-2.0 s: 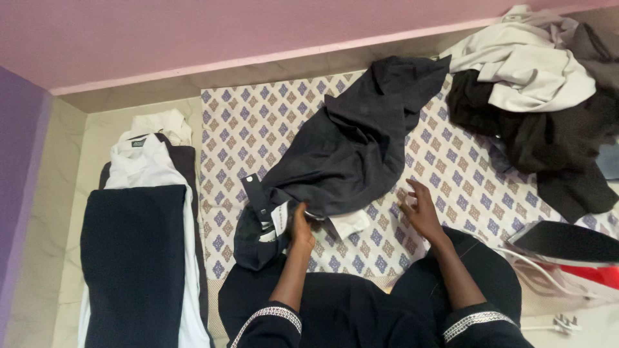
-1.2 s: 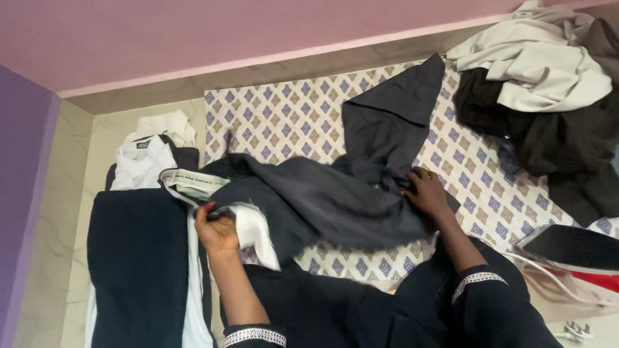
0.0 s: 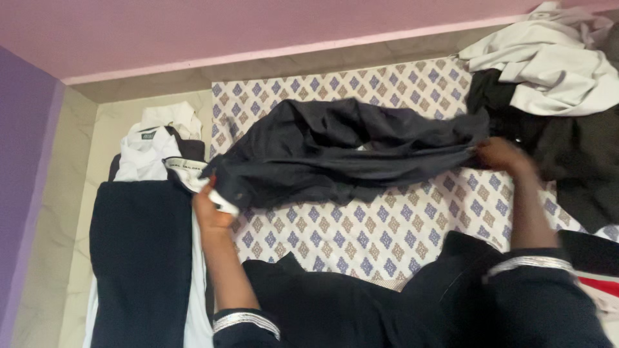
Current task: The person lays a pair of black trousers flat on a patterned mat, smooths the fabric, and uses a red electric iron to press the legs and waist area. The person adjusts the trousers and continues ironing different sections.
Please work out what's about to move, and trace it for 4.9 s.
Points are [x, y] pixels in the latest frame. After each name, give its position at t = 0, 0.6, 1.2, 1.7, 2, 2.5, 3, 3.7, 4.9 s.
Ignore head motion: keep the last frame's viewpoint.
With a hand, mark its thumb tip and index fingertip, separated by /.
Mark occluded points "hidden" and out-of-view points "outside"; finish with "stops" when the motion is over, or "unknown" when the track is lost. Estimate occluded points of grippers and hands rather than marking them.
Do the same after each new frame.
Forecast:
black trousers: [334, 155] [350, 168] [343, 167] [344, 169] [334, 182] [322, 199] stops
left hand: [214, 176]/[218, 168] [209, 164]/[175, 170] [240, 187]/[215, 188] [230, 184]/[228, 184] [157, 208]/[162, 188] [166, 228]/[140, 242] [193, 213]/[164, 206] [207, 210]/[179, 200] [206, 208]/[181, 199]
right hand: [474, 148]/[472, 154] [449, 191]/[471, 170] [487, 196]/[525, 191] [506, 195]/[506, 202] [522, 196]/[541, 195] [514, 203]/[539, 201] [563, 208]/[547, 191] [494, 200]/[504, 191] [475, 208]/[479, 205]

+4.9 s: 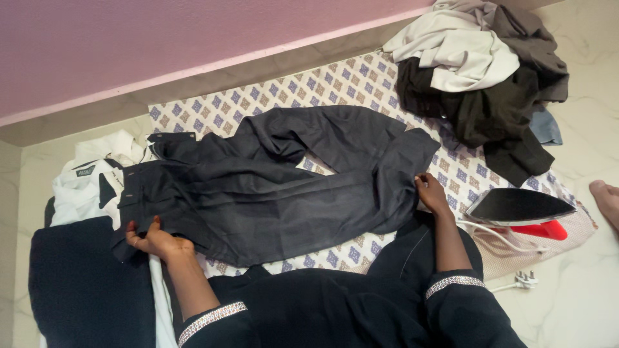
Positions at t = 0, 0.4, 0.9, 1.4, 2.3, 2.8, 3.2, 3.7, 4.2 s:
right hand: [416, 178]/[419, 176] [418, 176]/[421, 175] [416, 177]/[419, 174] [414, 178]/[420, 170] [409, 181]/[412, 179] [408, 179]/[412, 184] [406, 179]/[412, 181] [354, 170]/[369, 134] [365, 163]/[372, 157]

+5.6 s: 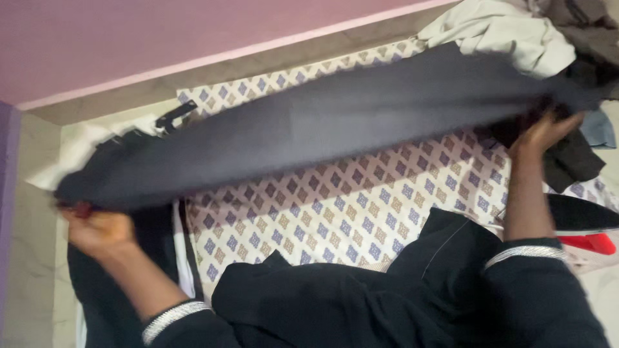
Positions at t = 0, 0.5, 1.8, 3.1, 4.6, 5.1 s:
black trousers: [314, 126] [302, 159] [298, 170] [302, 165] [290, 174] [283, 179]
left hand: [61, 206]/[65, 188] [170, 238]/[138, 250] [128, 260]/[118, 268] [140, 189]/[133, 209] [167, 225]/[117, 221] [370, 251]/[356, 200]
right hand: [558, 99]/[590, 98] [475, 147]/[511, 147] [481, 169]/[513, 162] unknown

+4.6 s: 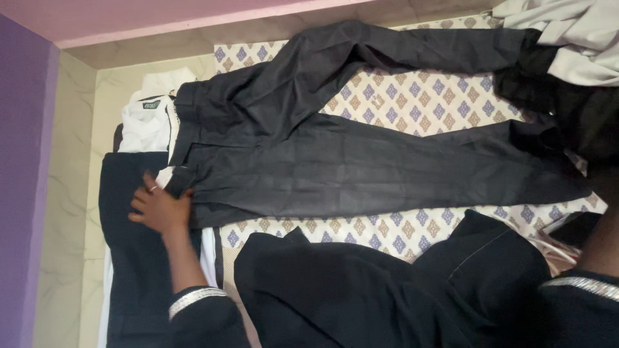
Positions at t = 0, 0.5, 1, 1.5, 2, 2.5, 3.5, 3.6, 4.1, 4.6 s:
black trousers: [324, 155] [327, 166] [327, 150] [322, 152] [333, 139] [331, 147] [322, 145] [321, 143] [323, 143] [320, 135]
left hand: [193, 188]/[146, 177] [412, 262]/[409, 204] [317, 156]/[325, 135] [314, 123]/[314, 122] [303, 99]/[302, 97] [281, 121]/[269, 91] [247, 154]/[234, 139] [286, 133]/[291, 116] [284, 105]/[282, 101] [274, 80]/[268, 80]

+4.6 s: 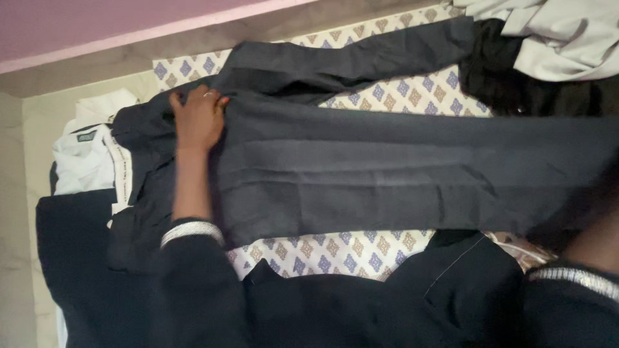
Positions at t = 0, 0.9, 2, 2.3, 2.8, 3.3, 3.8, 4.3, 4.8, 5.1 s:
red electric iron: [574, 245] [574, 245] [611, 269] [614, 258] [472, 164] [374, 201] [308, 191] [354, 177] [391, 178] [337, 181]
left hand: [223, 101]/[218, 101] [318, 157]/[309, 131] [333, 219]/[320, 190] [335, 222]/[325, 196] [330, 218]/[307, 196] [333, 247]/[318, 215] [336, 235]/[319, 214] [334, 234]/[318, 214] [332, 234]/[319, 214] [335, 232]/[322, 219]
right hand: [583, 128]/[599, 119] [391, 161]/[398, 136] [591, 288]/outside [610, 261]/outside [455, 154]/[472, 141] [368, 193]/[370, 180] [295, 183]/[306, 175] [346, 158]/[357, 153] [386, 159]/[397, 151] [327, 169]/[337, 158]

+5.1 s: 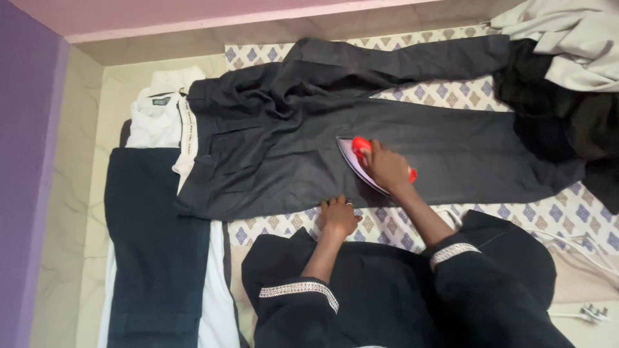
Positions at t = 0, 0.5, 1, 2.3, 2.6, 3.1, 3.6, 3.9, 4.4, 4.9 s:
red electric iron: [373, 164] [350, 137] [420, 141] [440, 149] [455, 164] [467, 153] [486, 173] [499, 179] [503, 154] [527, 185]
right hand: [364, 153]/[373, 146] [334, 121]/[347, 117] [414, 121]/[427, 121] [444, 139]/[454, 124] [458, 155]/[472, 139] [473, 142]/[487, 128] [490, 164]/[507, 146] [506, 170]/[524, 153] [509, 143]/[526, 128] [534, 177]/[551, 162]

